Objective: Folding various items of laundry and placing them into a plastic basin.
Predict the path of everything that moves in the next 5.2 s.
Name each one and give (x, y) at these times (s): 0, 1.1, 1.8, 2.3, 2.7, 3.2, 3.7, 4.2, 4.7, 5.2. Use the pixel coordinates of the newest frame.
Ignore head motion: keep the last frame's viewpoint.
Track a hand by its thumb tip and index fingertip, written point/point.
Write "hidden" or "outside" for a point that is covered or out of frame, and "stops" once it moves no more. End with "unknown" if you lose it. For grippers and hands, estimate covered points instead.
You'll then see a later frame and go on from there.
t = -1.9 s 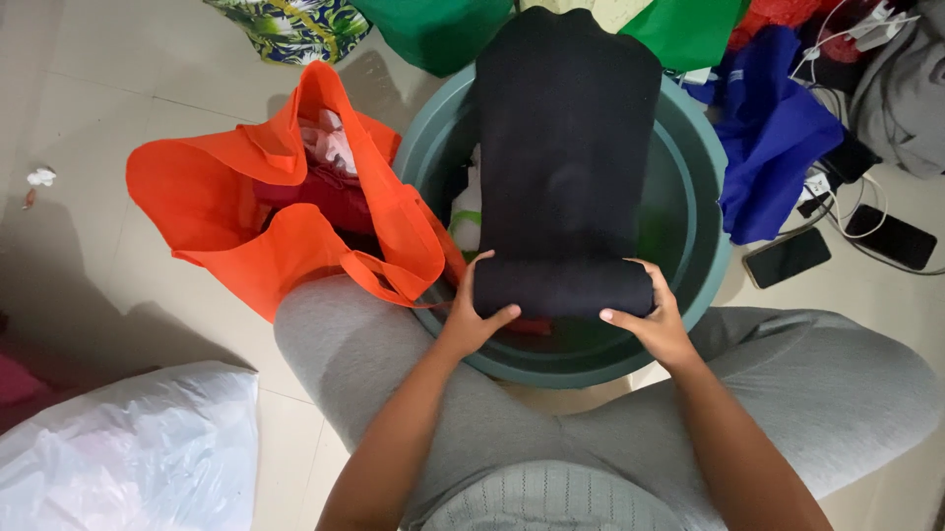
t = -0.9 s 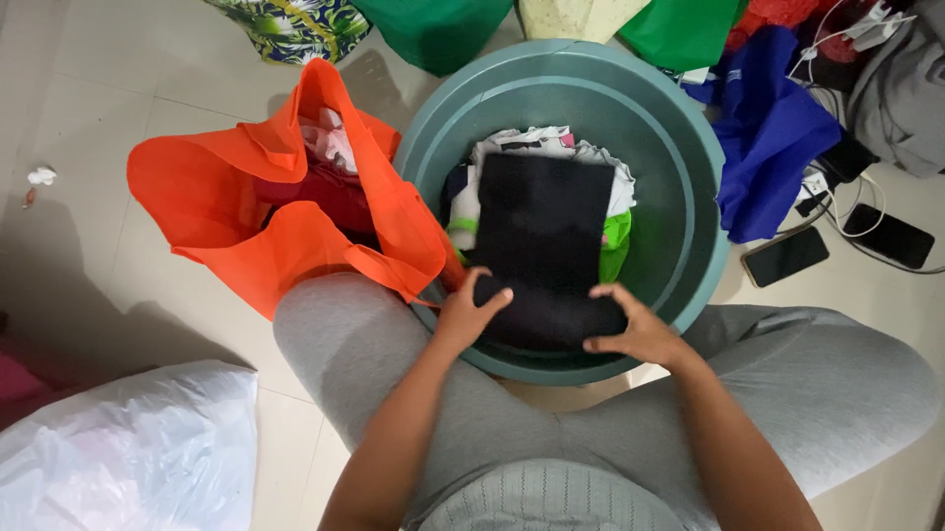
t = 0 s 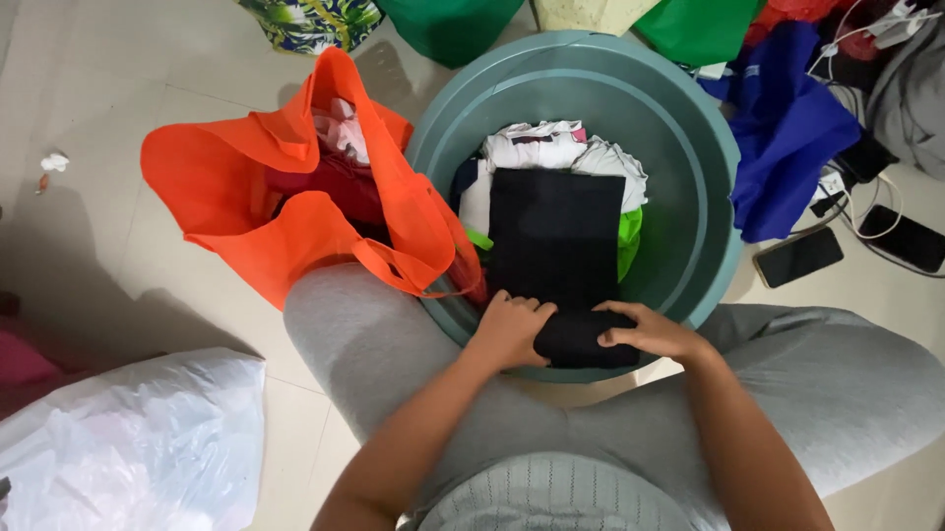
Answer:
black garment: (557, 273) (552, 304) (550, 312) (537, 319) (568, 297) (566, 275) (550, 282) (565, 288) (558, 295) (563, 287)
left hand: (543, 360)/(549, 311) (550, 373)/(546, 329) (520, 366)/(528, 307) (526, 343)/(526, 312) (507, 289)/(499, 265) (529, 242)/(527, 239) (507, 250)/(531, 253) (556, 269)/(532, 247) (531, 257)/(533, 256) (518, 247)/(544, 248)
right hand: (600, 338)/(592, 315) (579, 358)/(574, 314) (577, 367)/(565, 324) (550, 369)/(543, 302) (572, 316)/(577, 288) (559, 292)/(576, 281) (569, 278)/(580, 256) (601, 250)/(585, 264) (582, 274)/(589, 262) (564, 301)/(571, 272)

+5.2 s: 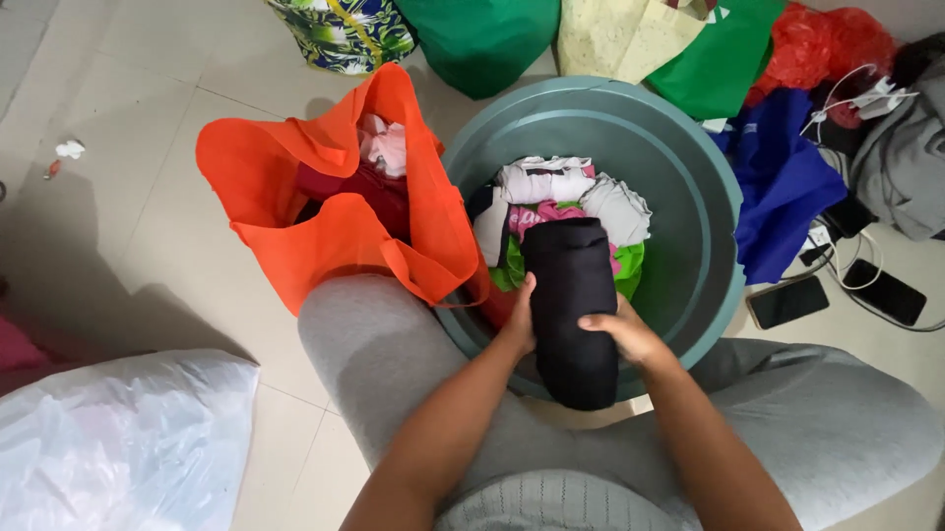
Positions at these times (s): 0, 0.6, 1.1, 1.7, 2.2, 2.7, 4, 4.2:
black garment: (573, 310) (577, 322) (587, 325) (598, 307) (571, 281) (427, 176) (290, 279) (294, 279)
orange tote bag: (340, 192) (340, 192) (340, 192) (344, 199) (351, 213) (312, 223) (316, 232) (323, 235)
left hand: (534, 268)/(555, 272) (520, 263)/(559, 273) (538, 265)/(571, 269) (440, 237)/(443, 209) (335, 301)/(334, 299) (299, 374)/(301, 356) (282, 338)/(282, 334) (278, 336)/(273, 324)
right hand: (575, 322)/(581, 296) (637, 275)/(609, 289) (646, 275)/(625, 280) (637, 305)/(616, 296) (621, 286)/(601, 279) (473, 188)/(449, 172) (315, 303)/(314, 261) (314, 296)/(313, 253)

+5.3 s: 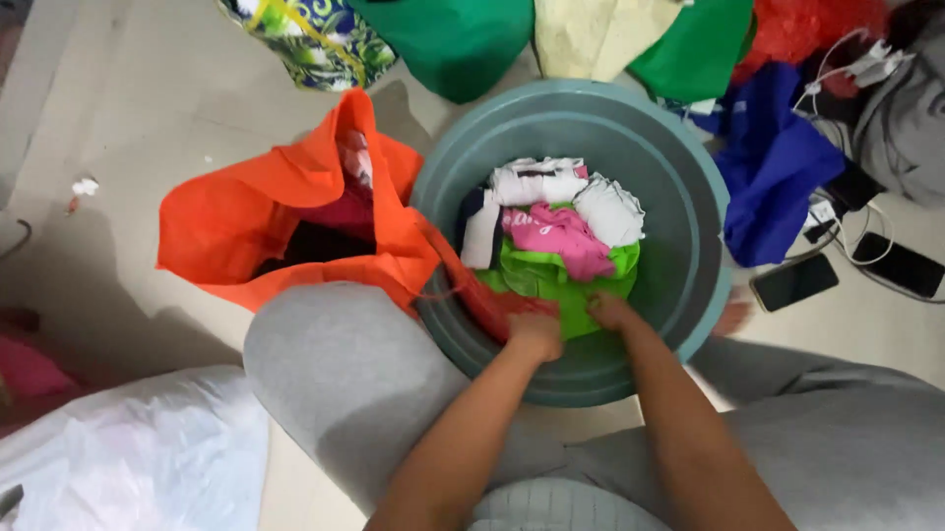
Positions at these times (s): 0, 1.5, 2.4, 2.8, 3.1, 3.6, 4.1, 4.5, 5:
pink printed shirt: (558, 240) (558, 240) (551, 265) (548, 276) (549, 269) (553, 267) (554, 265) (569, 260) (583, 250)
left hand: (557, 345)/(551, 338) (551, 349)/(541, 348) (568, 354)/(557, 352) (571, 351)/(559, 340) (568, 348)/(557, 335) (558, 303)/(541, 305) (556, 268)/(539, 268) (551, 262)/(550, 250) (551, 234)/(534, 221)
right hand: (586, 311)/(586, 304) (567, 339)/(571, 333) (566, 299)/(577, 292) (560, 317)/(570, 302) (544, 313)/(573, 282) (547, 300)/(560, 306) (561, 311)/(577, 312) (616, 240)/(591, 229) (590, 249)/(598, 230)

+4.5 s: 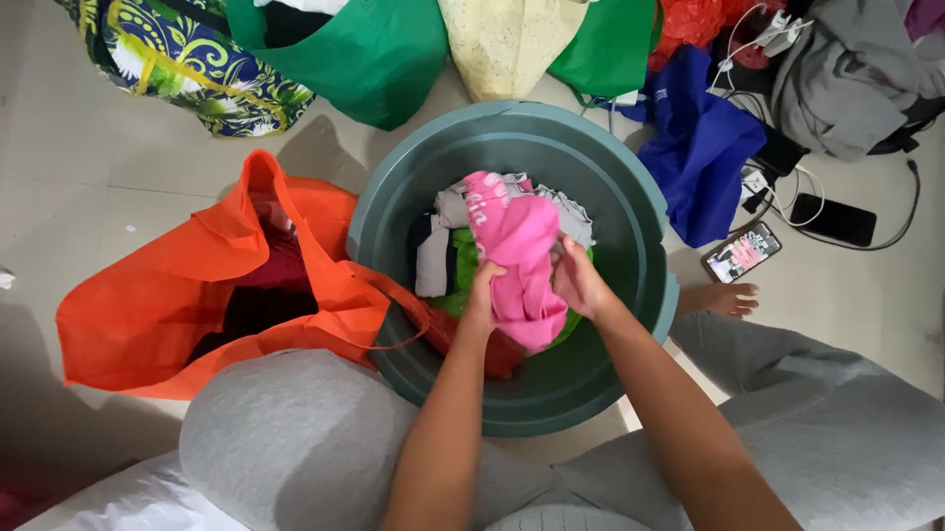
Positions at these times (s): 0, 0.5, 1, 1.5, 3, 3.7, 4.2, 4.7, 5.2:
pink printed shirt: (520, 263) (530, 252) (520, 262) (515, 257) (534, 281) (536, 281) (540, 266) (526, 247) (533, 258)
left hand: (506, 266)/(505, 253) (499, 239)/(484, 226) (521, 251)/(497, 232) (521, 245)/(503, 237) (476, 207)/(507, 207) (496, 210)/(509, 209) (564, 295)/(545, 226) (515, 238)/(510, 216) (558, 266)/(523, 215)
right hand: (564, 236)/(542, 227) (540, 249)/(548, 228) (542, 250)/(541, 245) (571, 240)/(599, 225) (587, 246)/(549, 246) (580, 270)/(570, 276) (546, 275)/(552, 249) (547, 263)/(544, 248) (564, 249)/(560, 252)

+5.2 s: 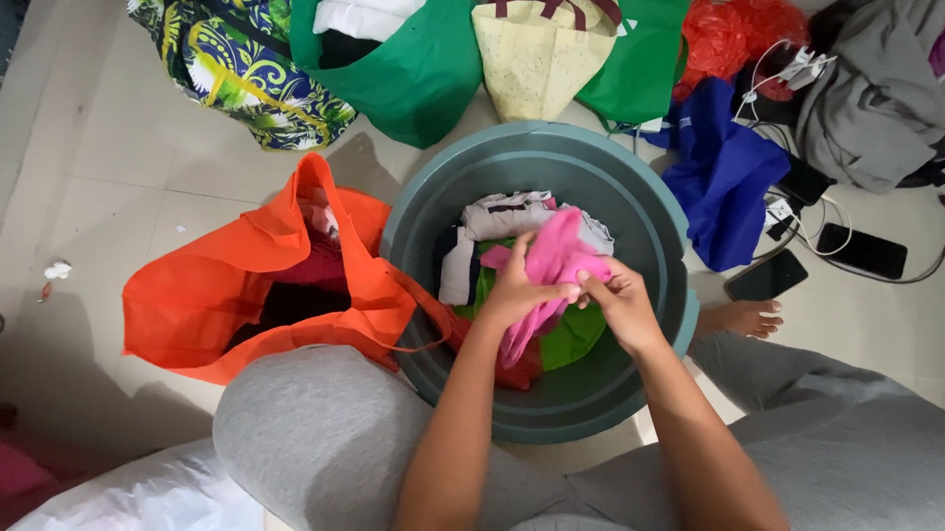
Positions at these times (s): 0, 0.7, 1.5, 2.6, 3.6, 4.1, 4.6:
pink printed shirt: (549, 276) (544, 267) (543, 292) (549, 292) (650, 221) (568, 57) outside
left hand: (574, 285)/(541, 234) (495, 244)/(497, 240) (521, 265)/(515, 256) (543, 283)/(550, 257) (446, 231)/(444, 222) outside unknown
right hand: (581, 269)/(576, 271) (616, 254)/(614, 261) (581, 311)/(565, 276) (574, 298)/(587, 234) (913, 182)/(870, 109) outside unknown

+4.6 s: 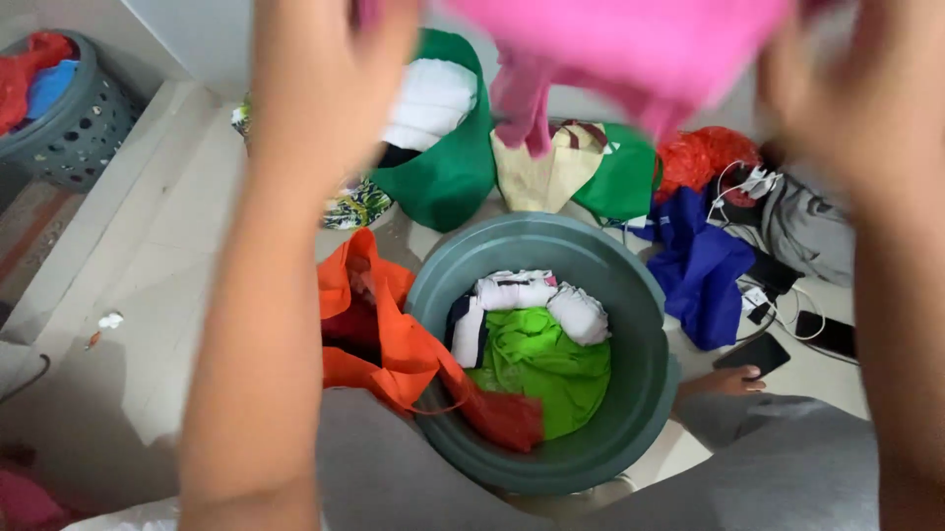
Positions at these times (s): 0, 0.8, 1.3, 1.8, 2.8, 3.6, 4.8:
pink printed shirt: (598, 44) (531, 337) (531, 345) (530, 344) (533, 328) (531, 324) (529, 417)
left hand: outside (484, 442)/(478, 437) (485, 459)/(475, 464) (487, 486)/(480, 468) (519, 442)/(512, 444) (532, 427)/(536, 405) (536, 493)/(531, 487)
right hand: outside (573, 448)/(563, 442) (566, 486)/(560, 483) (563, 490)/(544, 469) (553, 463)/(560, 445) (567, 437)/(552, 408) (568, 494)/(563, 469)

